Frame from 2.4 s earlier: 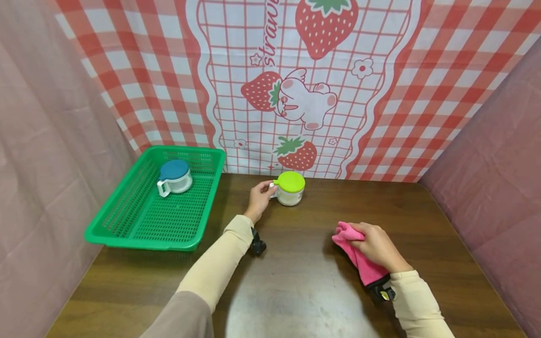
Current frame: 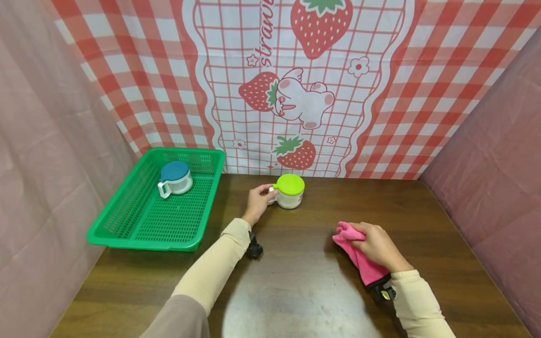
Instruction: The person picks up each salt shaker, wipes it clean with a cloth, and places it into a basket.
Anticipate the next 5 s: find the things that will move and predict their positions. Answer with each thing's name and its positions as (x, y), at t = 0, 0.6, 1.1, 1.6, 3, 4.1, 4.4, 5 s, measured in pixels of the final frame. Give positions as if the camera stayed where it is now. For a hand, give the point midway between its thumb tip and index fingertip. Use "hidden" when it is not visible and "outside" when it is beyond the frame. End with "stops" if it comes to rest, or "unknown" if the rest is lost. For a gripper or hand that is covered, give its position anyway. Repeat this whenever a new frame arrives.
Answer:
salt shaker with lime green lid: (290, 191) (291, 193) (293, 193) (295, 205) (291, 220) stops
pink cloth with black trim: (358, 254) (359, 255) (359, 255) (357, 256) (351, 258) (344, 251) (336, 251) (316, 257)
left hand: (282, 188) (283, 190) (284, 190) (284, 201) (280, 217) (282, 222) (283, 225) (284, 226)
right hand: (350, 232) (351, 232) (351, 233) (348, 233) (342, 235) (338, 227) (331, 228) (315, 235)

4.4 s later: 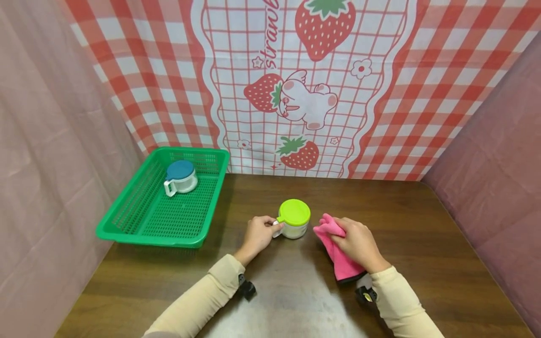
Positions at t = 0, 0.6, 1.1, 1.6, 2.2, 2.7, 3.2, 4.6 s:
pink cloth with black trim: (338, 250) (319, 255) (312, 258) (303, 265) (301, 264) (298, 259) (300, 265) (305, 259)
right hand: (333, 227) (317, 234) (310, 235) (303, 239) (306, 237) (304, 235) (306, 240) (310, 235)

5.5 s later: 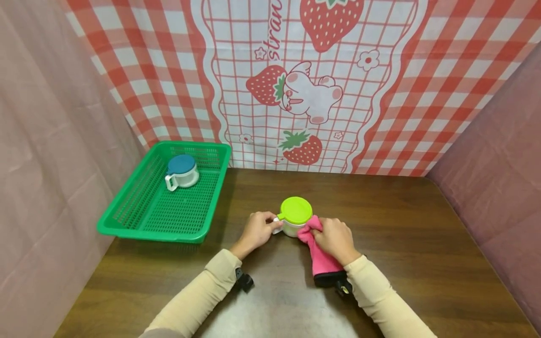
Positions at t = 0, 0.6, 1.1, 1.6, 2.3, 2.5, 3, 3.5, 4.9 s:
salt shaker with lime green lid: (295, 215) (295, 216) (295, 215) (294, 215) (295, 224) stops
pink cloth with black trim: (320, 256) (318, 257) (302, 263) (307, 264) (330, 246) (331, 245) (331, 251) (327, 264) (340, 257)
right hand: (319, 229) (319, 232) (309, 238) (312, 236) (321, 226) (321, 225) (323, 232) (325, 242) (337, 232)

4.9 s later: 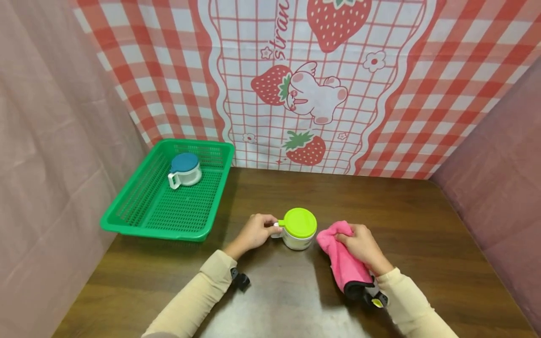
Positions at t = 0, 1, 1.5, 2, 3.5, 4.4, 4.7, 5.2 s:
pink cloth with black trim: (342, 258) (334, 251) (332, 237) (326, 230) (339, 255) (338, 252) stops
right hand: (339, 234) (327, 226) (322, 217) (315, 211) (329, 234) (328, 231) stops

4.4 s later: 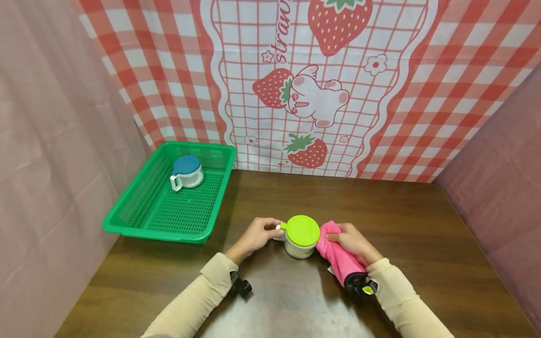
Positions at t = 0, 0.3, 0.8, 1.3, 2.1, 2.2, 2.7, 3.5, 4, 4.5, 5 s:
salt shaker with lime green lid: (302, 236) (302, 236) (301, 241) (301, 247) stops
pink cloth with black trim: (339, 255) (340, 255) (340, 251) (336, 245) (324, 233) (321, 230) (315, 227) (315, 228) (324, 234) (333, 244) (340, 254)
right hand: (329, 235) (330, 233) (327, 233) (322, 227) (309, 220) (306, 219) (299, 220) (299, 220) (308, 219) (319, 226) (325, 232)

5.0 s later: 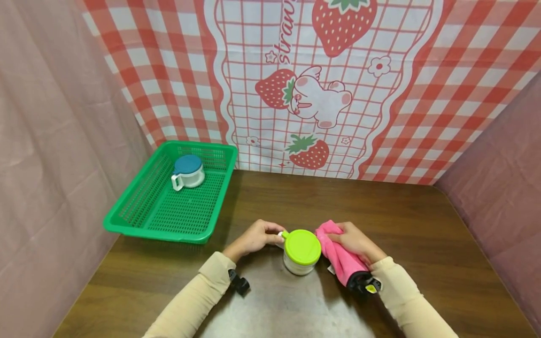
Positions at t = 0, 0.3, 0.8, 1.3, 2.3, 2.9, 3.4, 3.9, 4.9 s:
pink cloth with black trim: (341, 255) (341, 255) (339, 253) (337, 249) (324, 233) (323, 232) (327, 235) (332, 239) (339, 245)
right hand: (327, 234) (327, 234) (326, 233) (324, 231) (308, 219) (306, 217) (311, 218) (316, 222) (329, 220)

